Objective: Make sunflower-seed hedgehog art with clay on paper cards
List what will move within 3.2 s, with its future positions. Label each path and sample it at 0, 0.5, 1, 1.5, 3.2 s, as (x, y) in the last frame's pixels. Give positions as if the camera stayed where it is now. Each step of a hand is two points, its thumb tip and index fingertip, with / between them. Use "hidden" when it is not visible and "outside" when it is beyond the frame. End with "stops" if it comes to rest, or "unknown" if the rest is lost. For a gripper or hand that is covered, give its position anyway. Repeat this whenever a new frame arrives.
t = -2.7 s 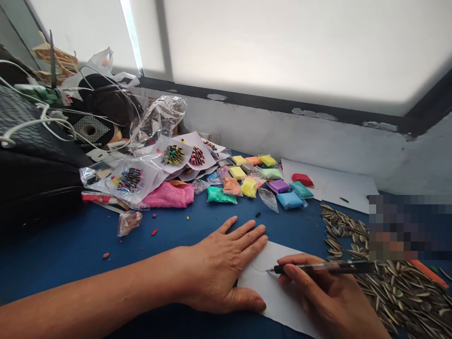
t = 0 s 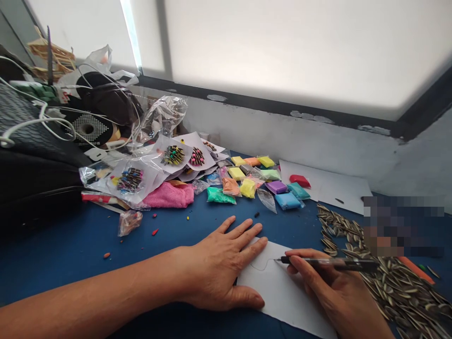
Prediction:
black and clear pen: (328, 263) (345, 269) (363, 281) (371, 291) (322, 301)
right hand: (290, 258)/(285, 260) (303, 257)/(302, 270) (311, 269)/(311, 281) (315, 272)/(312, 287) (281, 286)/(271, 279)

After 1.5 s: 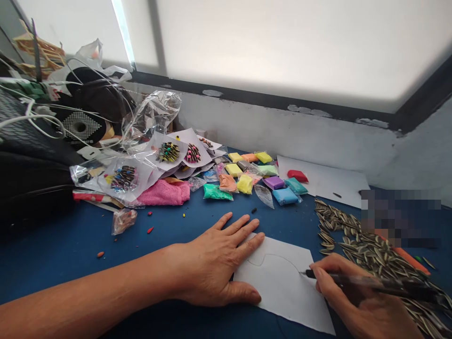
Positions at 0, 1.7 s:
black and clear pen: (367, 283) (318, 294)
right hand: (312, 266)/(309, 281) (277, 281)/(267, 274)

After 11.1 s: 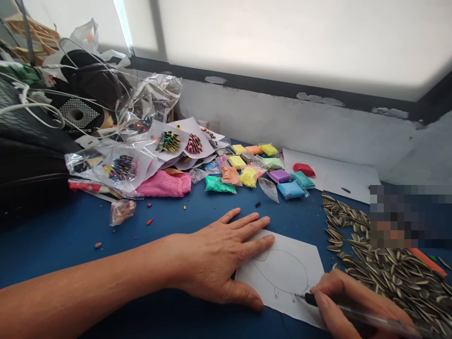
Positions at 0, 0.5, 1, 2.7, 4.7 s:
black and clear pen: hidden hidden (323, 293) (347, 286) hidden
white paper card with hedgehog sketch: (284, 277) (284, 277) (284, 277) (284, 277) (273, 258)
left hand: (269, 316)/(278, 237) (268, 315)/(276, 234) (268, 311)/(274, 232) (269, 313)/(274, 231) (243, 270)/(263, 227)

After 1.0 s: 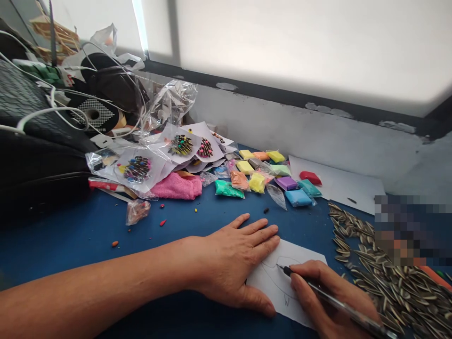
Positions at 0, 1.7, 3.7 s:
black and clear pen: (335, 302) (358, 297) hidden
white paper card with hedgehog sketch: (288, 281) (288, 281) (283, 266)
left hand: (281, 318)/(284, 240) (282, 320)/(284, 238) (255, 275)/(273, 234)
right hand: (295, 274)/(288, 277) (324, 279)/(316, 261) unknown

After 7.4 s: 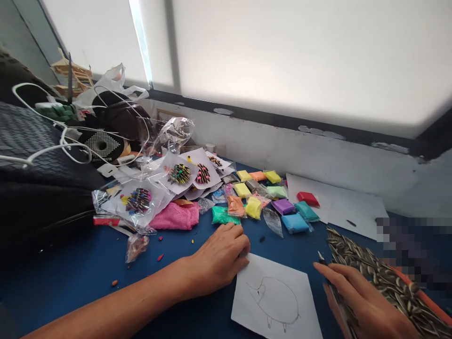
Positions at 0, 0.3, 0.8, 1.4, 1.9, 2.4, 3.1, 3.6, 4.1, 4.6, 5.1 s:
black and clear pen: hidden (337, 287) (319, 266) hidden hidden hidden (325, 270) stops
bag of yellow clay: (254, 207) (254, 207) (254, 207) (254, 207) (252, 208) (268, 214) (278, 275) (294, 273) (283, 275) (282, 276) (275, 266)
left hand: (244, 260)/(244, 259) (244, 259)/(245, 259) (246, 260)/(253, 254) (259, 267)/(260, 236) (252, 264)/(256, 237) (257, 250)/(260, 228) (284, 282)/(280, 276) (296, 277)/(295, 275) (293, 276)/(285, 279) (288, 281)/(292, 279) (279, 268)/(280, 266)

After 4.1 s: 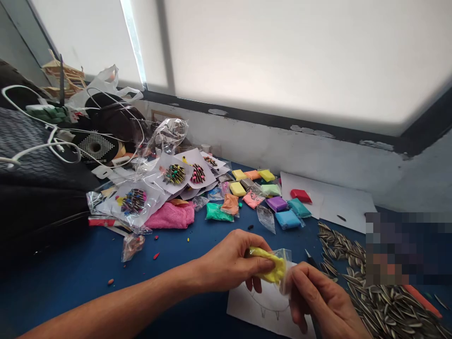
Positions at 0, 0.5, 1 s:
bag of yellow clay: (272, 266) (271, 268) (265, 259)
left hand: (282, 267)/(275, 271) (277, 272)/(281, 270) (270, 260)/(271, 259)

